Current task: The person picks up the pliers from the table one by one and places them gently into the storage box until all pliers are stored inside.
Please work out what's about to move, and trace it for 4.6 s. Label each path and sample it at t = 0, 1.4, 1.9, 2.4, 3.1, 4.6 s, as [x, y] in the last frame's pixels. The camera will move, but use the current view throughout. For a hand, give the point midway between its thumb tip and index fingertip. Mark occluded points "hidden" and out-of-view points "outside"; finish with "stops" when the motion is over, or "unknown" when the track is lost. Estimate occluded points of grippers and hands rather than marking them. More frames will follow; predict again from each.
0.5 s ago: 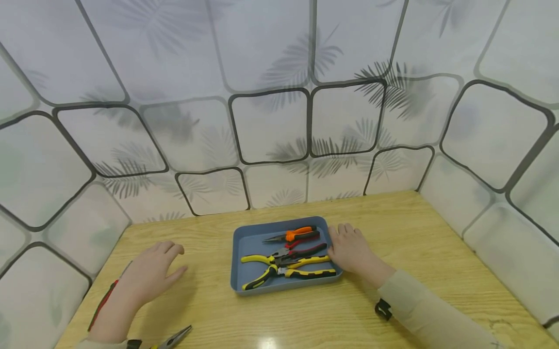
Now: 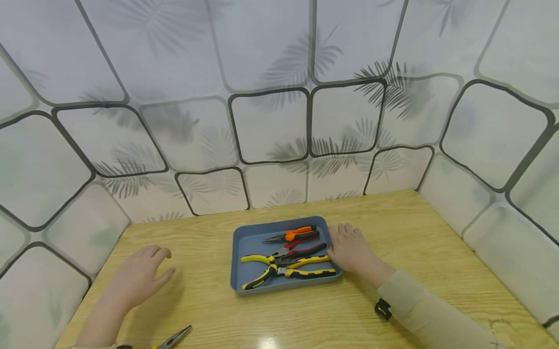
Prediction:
red and black combination pliers: [112, 293] [112, 293] [112, 293] [112, 293] [127, 283] [127, 286]
left hand: [174, 265] [148, 275] [138, 278] [130, 280] [127, 287] [121, 299]

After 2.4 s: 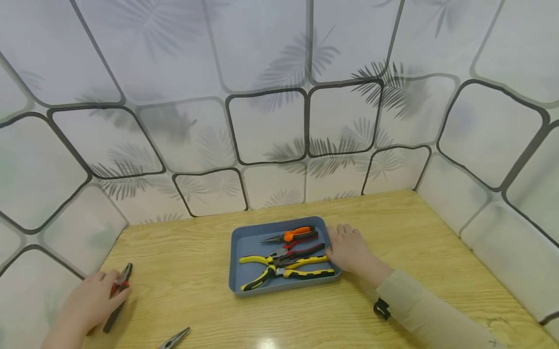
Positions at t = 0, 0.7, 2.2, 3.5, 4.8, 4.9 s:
red and black combination pliers: [121, 288] [123, 286] [123, 288] [123, 287] [129, 281] [131, 280]
left hand: [128, 282] [125, 290] [118, 301] [113, 299] [126, 285] [127, 284]

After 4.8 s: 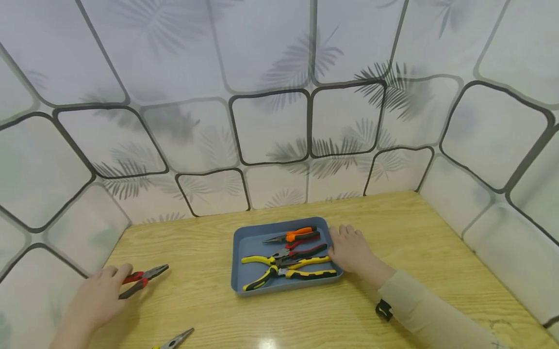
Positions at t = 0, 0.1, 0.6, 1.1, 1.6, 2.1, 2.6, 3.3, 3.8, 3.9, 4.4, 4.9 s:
red and black combination pliers: [137, 280] [138, 280] [149, 274] [158, 271] [165, 268] [172, 268] [182, 264] [197, 260] [207, 258] [209, 257] [220, 255] [229, 254]
left hand: [129, 284] [130, 283] [141, 276] [149, 274] [158, 272] [164, 270] [175, 266] [192, 262] [201, 259] [203, 258] [214, 256] [221, 255]

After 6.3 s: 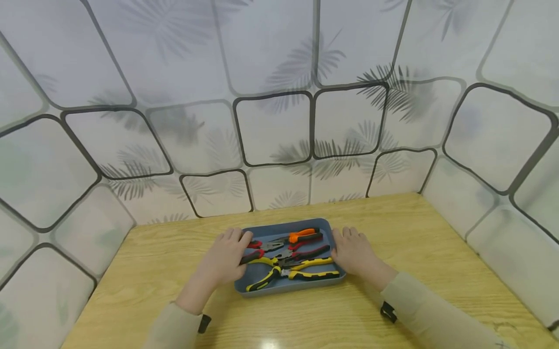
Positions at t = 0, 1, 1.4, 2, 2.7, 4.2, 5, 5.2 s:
red and black combination pliers: [256, 249] [269, 251] stops
left hand: [249, 250] [262, 252] [267, 252] [269, 251] [269, 249] [259, 258] [250, 260] [247, 262]

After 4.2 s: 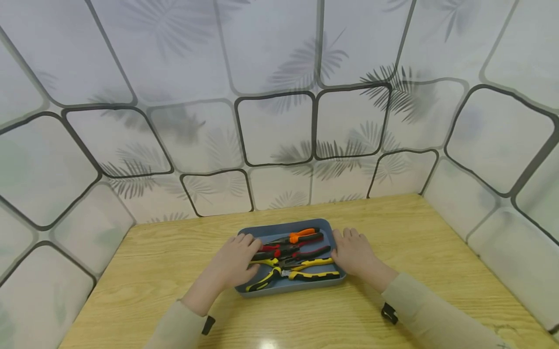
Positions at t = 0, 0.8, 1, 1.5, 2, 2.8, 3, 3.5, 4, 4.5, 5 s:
left hand: [260, 258] [251, 260] [247, 263] [241, 268] [234, 273] [224, 283] [223, 286] [216, 291] [209, 297] [200, 304] [191, 311]

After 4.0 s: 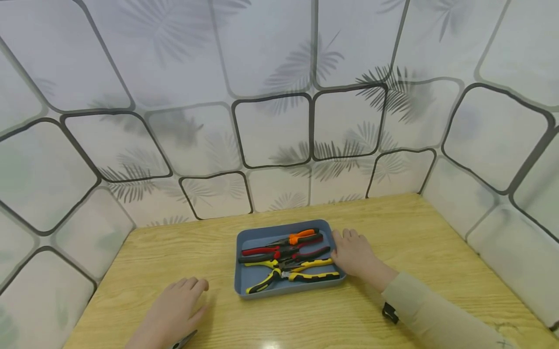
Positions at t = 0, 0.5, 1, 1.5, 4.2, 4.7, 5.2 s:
left hand: [208, 300] [200, 307] [191, 314] [182, 324] unknown

